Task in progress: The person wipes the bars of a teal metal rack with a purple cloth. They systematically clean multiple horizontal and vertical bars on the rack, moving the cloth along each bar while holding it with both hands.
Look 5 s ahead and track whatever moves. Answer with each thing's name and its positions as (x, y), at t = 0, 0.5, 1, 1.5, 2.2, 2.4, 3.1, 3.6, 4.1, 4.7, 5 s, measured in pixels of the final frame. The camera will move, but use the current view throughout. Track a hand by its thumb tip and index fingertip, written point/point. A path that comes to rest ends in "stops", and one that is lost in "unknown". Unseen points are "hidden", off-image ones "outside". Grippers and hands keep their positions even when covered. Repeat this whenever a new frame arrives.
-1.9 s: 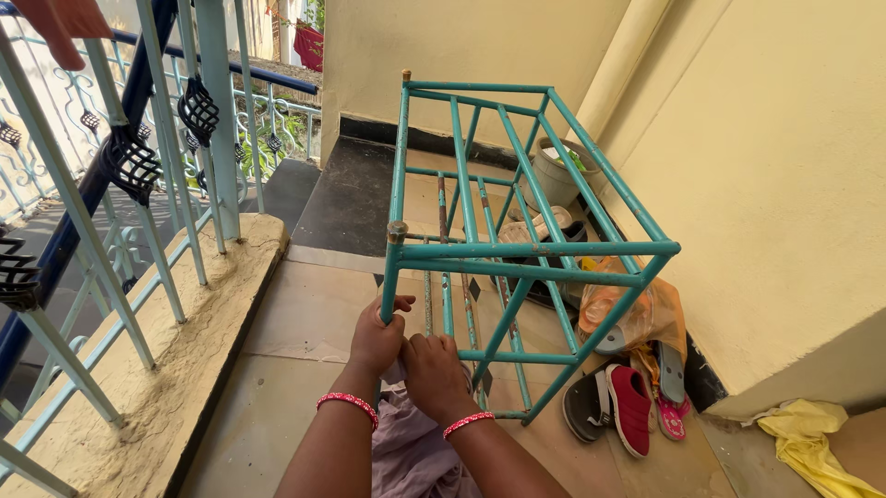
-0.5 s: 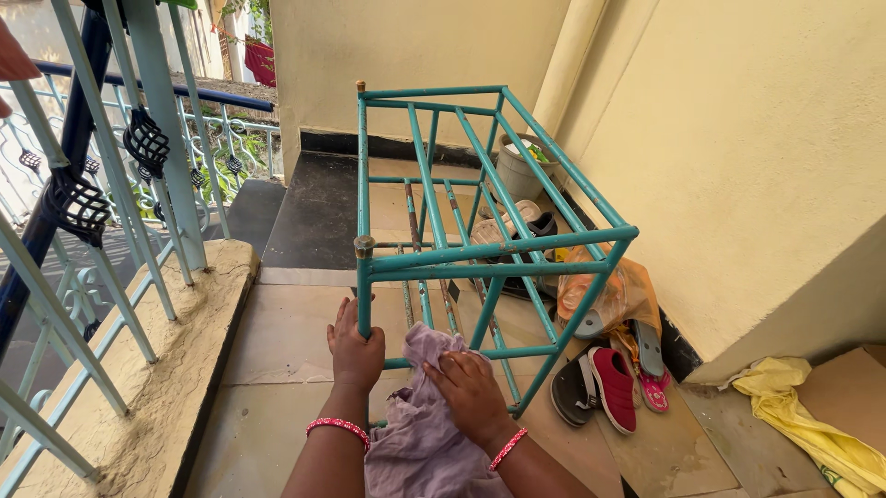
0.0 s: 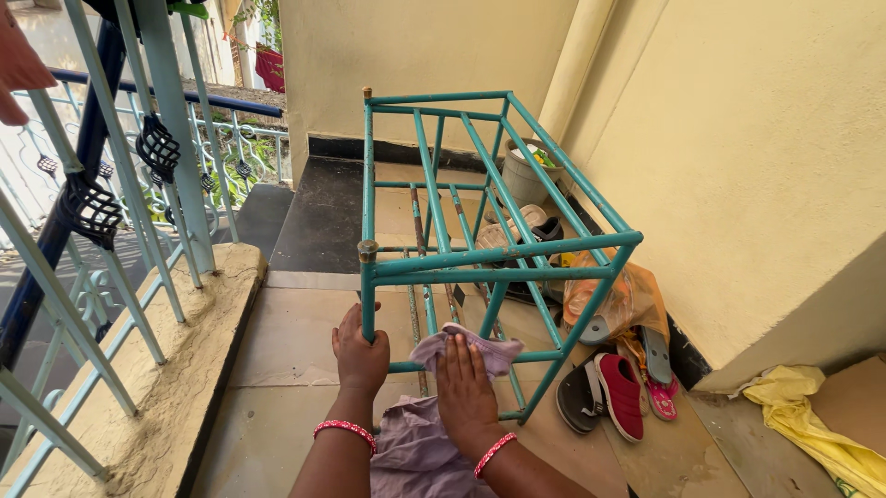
purple cloth: (426, 432) (423, 427) (430, 439) (446, 436) (470, 433) (471, 417) (460, 398) (473, 350) (463, 368) (468, 410) (478, 411)
left hand: (376, 335)/(376, 306) (372, 339)/(376, 313) (369, 344)/(340, 311) (422, 390)/(417, 337) (440, 367)/(433, 358) (455, 373)/(459, 356) (465, 380)/(452, 356) (485, 353)/(486, 323) (463, 367)/(461, 336) (472, 373)/(469, 340) (480, 366)/(467, 315)
right hand: (443, 384)/(441, 348) (438, 377)/(429, 339) (433, 368)/(428, 351) (471, 408)/(452, 385) (478, 361)/(465, 350) (494, 370)/(481, 342) (469, 350)/(487, 318) (495, 318)/(507, 277) (476, 307)/(474, 287) (497, 366)/(487, 338) (506, 383)/(520, 362)

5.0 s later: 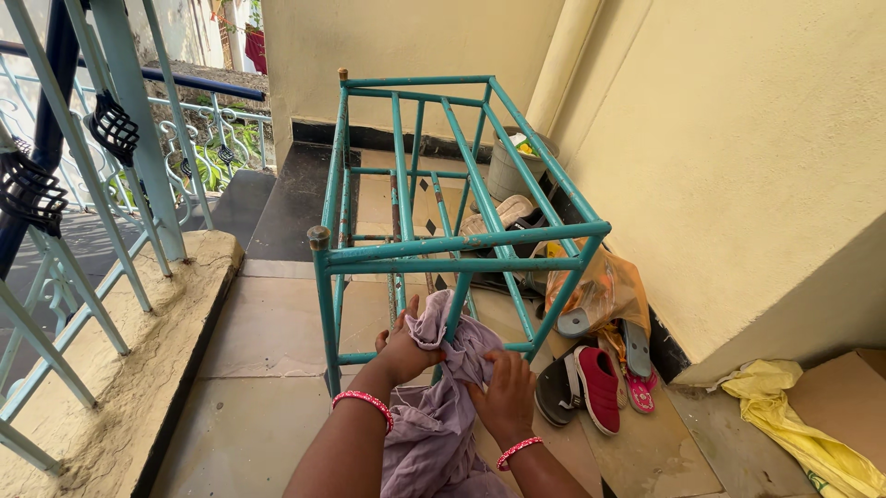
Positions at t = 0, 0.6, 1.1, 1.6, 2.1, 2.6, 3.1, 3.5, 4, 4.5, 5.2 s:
purple cloth: (440, 408) (554, 371) (438, 368) (462, 331) (416, 353) (422, 348) (477, 404) (467, 402) (467, 422) (482, 424) (507, 435)
left hand: (445, 361)/(435, 308) (440, 364)/(416, 301) (443, 361)/(442, 327) (439, 366)/(431, 330) (434, 361)/(434, 348) (420, 353)/(426, 339) (443, 364)/(424, 308) (436, 366)/(435, 353) (438, 362)/(431, 354) (444, 360)/(430, 355) (445, 358)/(427, 358)
right hand: (471, 380)/(486, 358) (620, 300)/(611, 296) (445, 301)/(444, 284) (501, 276)/(485, 258) (431, 341)/(453, 304) (439, 313)/(438, 284) (515, 383)/(507, 362) (457, 394)/(456, 347) (463, 362)/(449, 343) (494, 365)/(489, 333) (558, 381)/(553, 349)

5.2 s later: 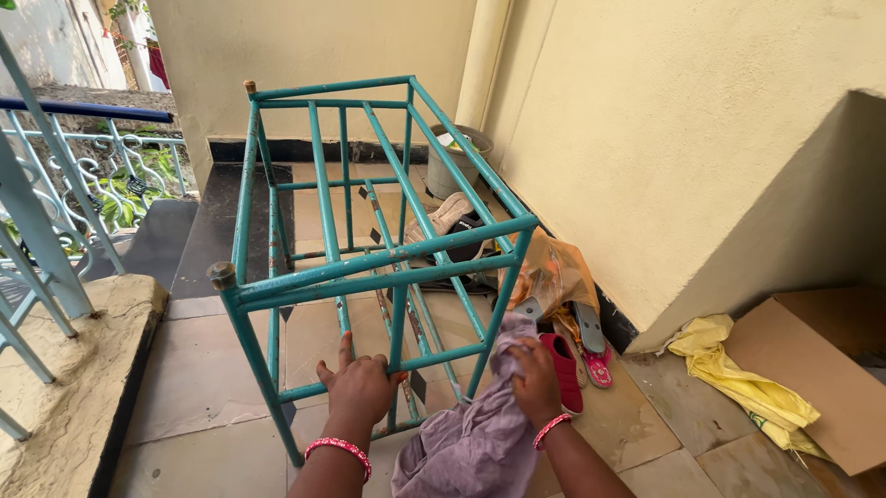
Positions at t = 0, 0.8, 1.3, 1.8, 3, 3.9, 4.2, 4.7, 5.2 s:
purple cloth: (478, 436) (490, 366) (460, 423) (469, 386) (437, 409) (391, 448) (404, 453) (401, 440) (391, 437)
left hand: (403, 371)/(386, 375) (393, 380)/(386, 381) (389, 384)/(390, 365) (383, 384)/(388, 363) (385, 388)/(388, 359) (285, 335)/(285, 330) (279, 336)/(282, 330) (278, 328)/(282, 323) (268, 327)/(267, 323)
right hand: (520, 372)/(511, 342) (496, 277)/(496, 266) (482, 346)/(501, 323) (505, 270)/(521, 246) (391, 357)/(394, 326) (288, 424)/(284, 389) (314, 447)/(305, 428) (288, 420)/(281, 408) (276, 408)/(272, 387)

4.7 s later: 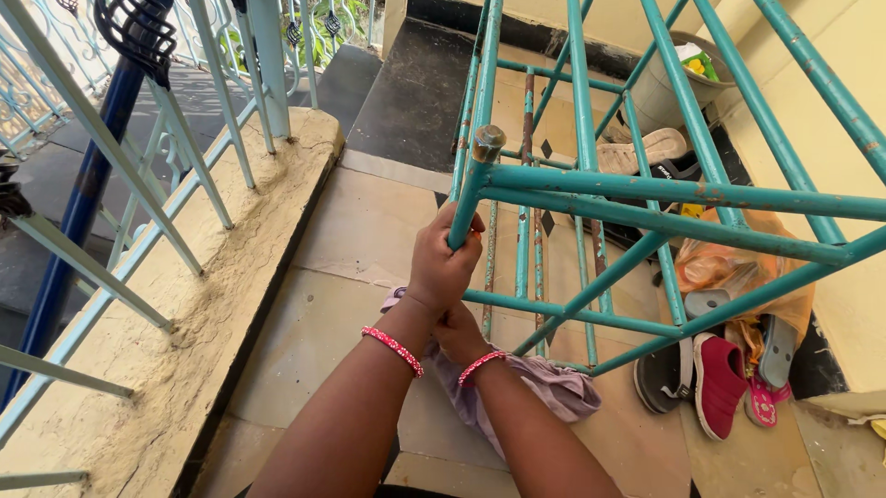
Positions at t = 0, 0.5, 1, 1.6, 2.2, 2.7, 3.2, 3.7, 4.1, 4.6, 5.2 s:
purple cloth: (526, 387) (527, 385) (527, 402) (519, 393) (538, 396) (545, 410) (510, 396) (510, 408) (560, 419) (626, 442) (629, 424)
teal metal rack: (616, 173) (620, 170) (610, 176) (609, 173) (608, 167) (621, 190) (622, 184) (627, 197) (615, 182) (607, 197) (597, 183)
left hand: (472, 233)/(479, 229) (465, 229)/(464, 223) (465, 230)/(465, 222) (465, 227)/(463, 221) (465, 226)/(461, 220) (466, 233)/(465, 228) (462, 234)/(460, 228) (464, 237)/(462, 233) (455, 226)/(453, 220) (571, 316)/(583, 286) (563, 329)/(582, 311)
right hand: (421, 319)/(417, 304) (422, 306)/(421, 283) (433, 351)/(429, 333) (415, 323)/(414, 311) (449, 345)/(448, 332) (481, 375)/(477, 358) (425, 322)/(426, 297) (414, 330)/(410, 310) (511, 388)/(500, 371) (544, 338)/(551, 311) (544, 321)/(552, 297)

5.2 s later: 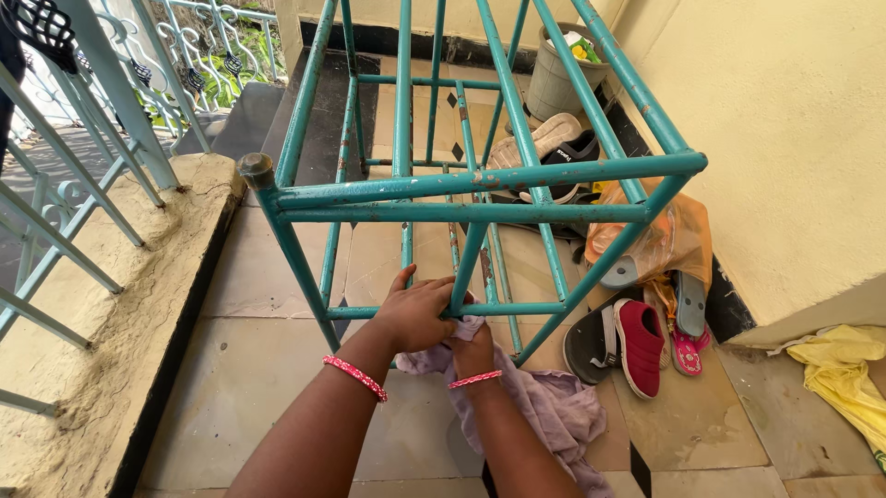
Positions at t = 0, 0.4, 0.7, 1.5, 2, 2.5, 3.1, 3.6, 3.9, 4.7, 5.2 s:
purple cloth: (533, 408) (524, 421) (532, 424) (553, 424) (560, 417) (583, 367) (557, 411) (561, 415) (567, 409) (571, 400) (562, 428)
teal metal rack: (457, 173) (460, 177) (462, 179) (467, 181) (460, 174) (470, 186) (469, 172) (463, 179) (461, 177) (459, 181) (461, 184)
left hand: (447, 325)/(467, 303) (453, 321)/(454, 304) (468, 320)/(460, 306) (468, 313)/(455, 305) (468, 305)/(455, 271) (541, 317)/(550, 291) (530, 303)/(531, 306) (526, 305)/(526, 307) (525, 308)/(525, 310) (528, 307)/(527, 308) (524, 312)/(532, 306)
right hand: (439, 319)/(448, 292) (431, 359)/(443, 336) (429, 337)/(436, 310) (458, 363)/(460, 341) (516, 380)/(504, 362) (596, 329)/(598, 310) (528, 340)/(535, 326) (522, 344)/(539, 325) (538, 330)/(541, 312) (550, 316)/(551, 296) (518, 371)/(538, 351)

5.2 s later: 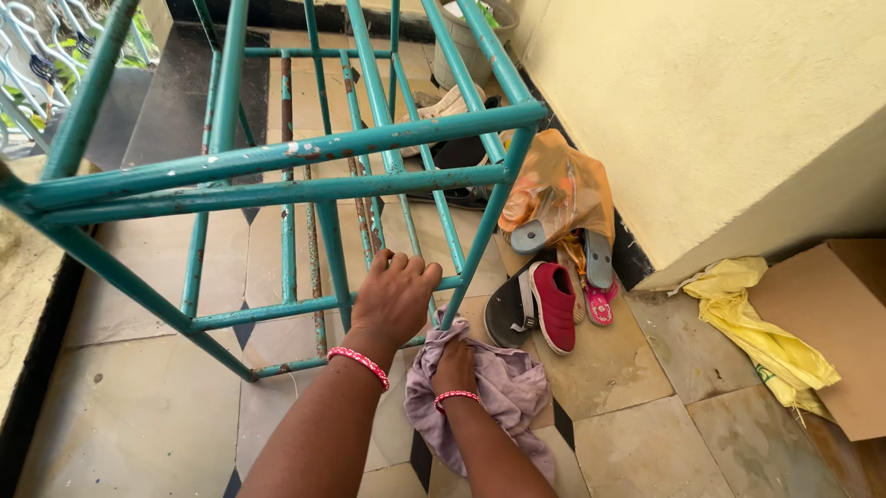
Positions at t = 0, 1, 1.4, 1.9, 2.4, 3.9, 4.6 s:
purple cloth: (485, 394) (453, 381) (383, 420) (162, 425) (203, 399) (241, 428) (281, 429)
teal metal rack: (312, 159) (289, 158) (285, 151) (300, 147) (310, 145) (309, 149) (300, 142)
left hand: (417, 288)/(425, 281) (288, 350)/(292, 294) (301, 381)/(256, 324) (76, 239)/(120, 231) (202, 246)/(224, 243) (199, 361)/(190, 352) (263, 386)/(234, 358)
right hand: (437, 346)/(456, 323) (408, 311)/(408, 275) (314, 389)/(284, 344) (332, 317)/(327, 284) (331, 314)/(333, 294) stops

